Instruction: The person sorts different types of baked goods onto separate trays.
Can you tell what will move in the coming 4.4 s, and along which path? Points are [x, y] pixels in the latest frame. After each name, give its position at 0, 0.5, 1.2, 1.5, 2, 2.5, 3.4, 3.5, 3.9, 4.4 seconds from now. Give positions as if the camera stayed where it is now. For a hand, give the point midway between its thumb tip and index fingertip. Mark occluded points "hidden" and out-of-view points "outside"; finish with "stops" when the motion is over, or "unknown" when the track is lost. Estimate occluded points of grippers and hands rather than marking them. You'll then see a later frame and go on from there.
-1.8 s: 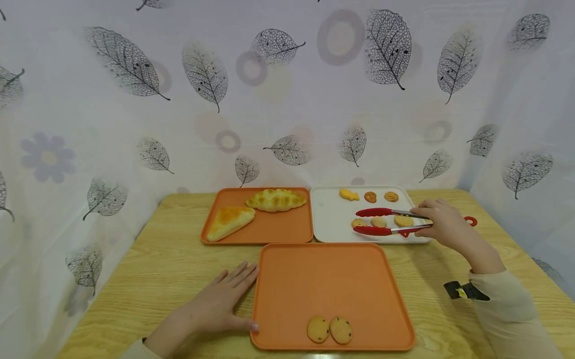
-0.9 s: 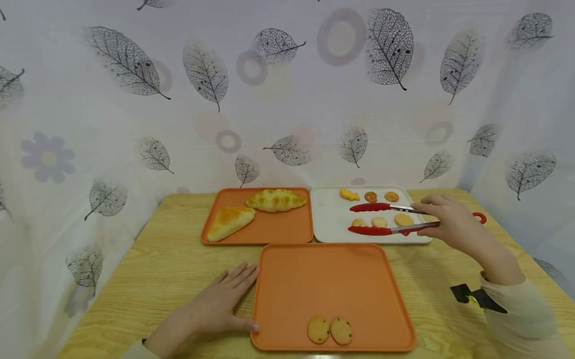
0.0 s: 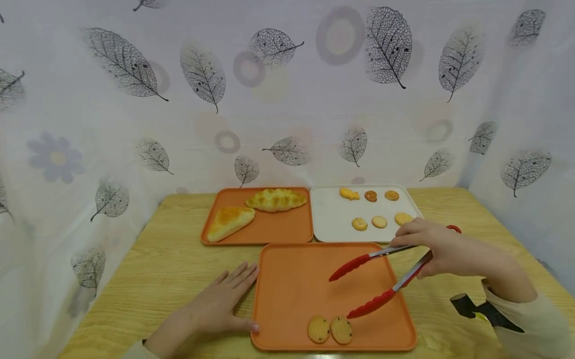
red-tipped metal tongs: [393, 265] [388, 284] [387, 275] [390, 262] [396, 233] [391, 207] [370, 190] [368, 190] [364, 191] [360, 192]
chocolate chip cookie: [341, 330] [341, 330] [339, 311] [340, 286] [342, 242] [338, 213] [326, 194] stops
right hand: [401, 264] [390, 285] [392, 275] [400, 261] [408, 235] [399, 210] [375, 191] [373, 192] [368, 192] [366, 191]

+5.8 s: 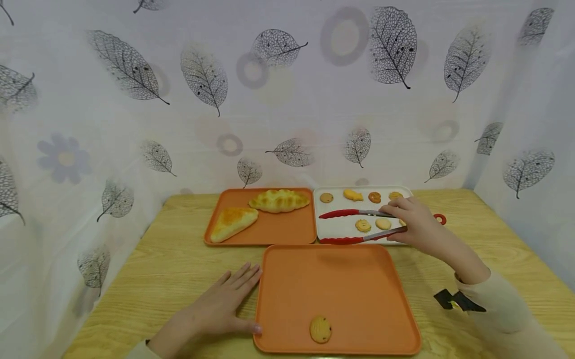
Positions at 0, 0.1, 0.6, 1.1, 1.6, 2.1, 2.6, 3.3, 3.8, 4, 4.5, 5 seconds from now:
red-tipped metal tongs: [374, 224] [375, 228] [374, 250] [367, 277] [365, 287] [367, 284] [379, 262] [385, 228] [387, 228] [387, 229] [395, 226] [423, 223]
chocolate chip cookie: [321, 329] [321, 329] [321, 329] [321, 329] [321, 329] [319, 320] [325, 283] [333, 233] [337, 228] stops
right hand: [383, 227] [383, 232] [383, 249] [375, 273] [370, 283] [374, 279] [388, 261] [393, 232] [394, 232] [394, 233] [402, 229] [429, 228]

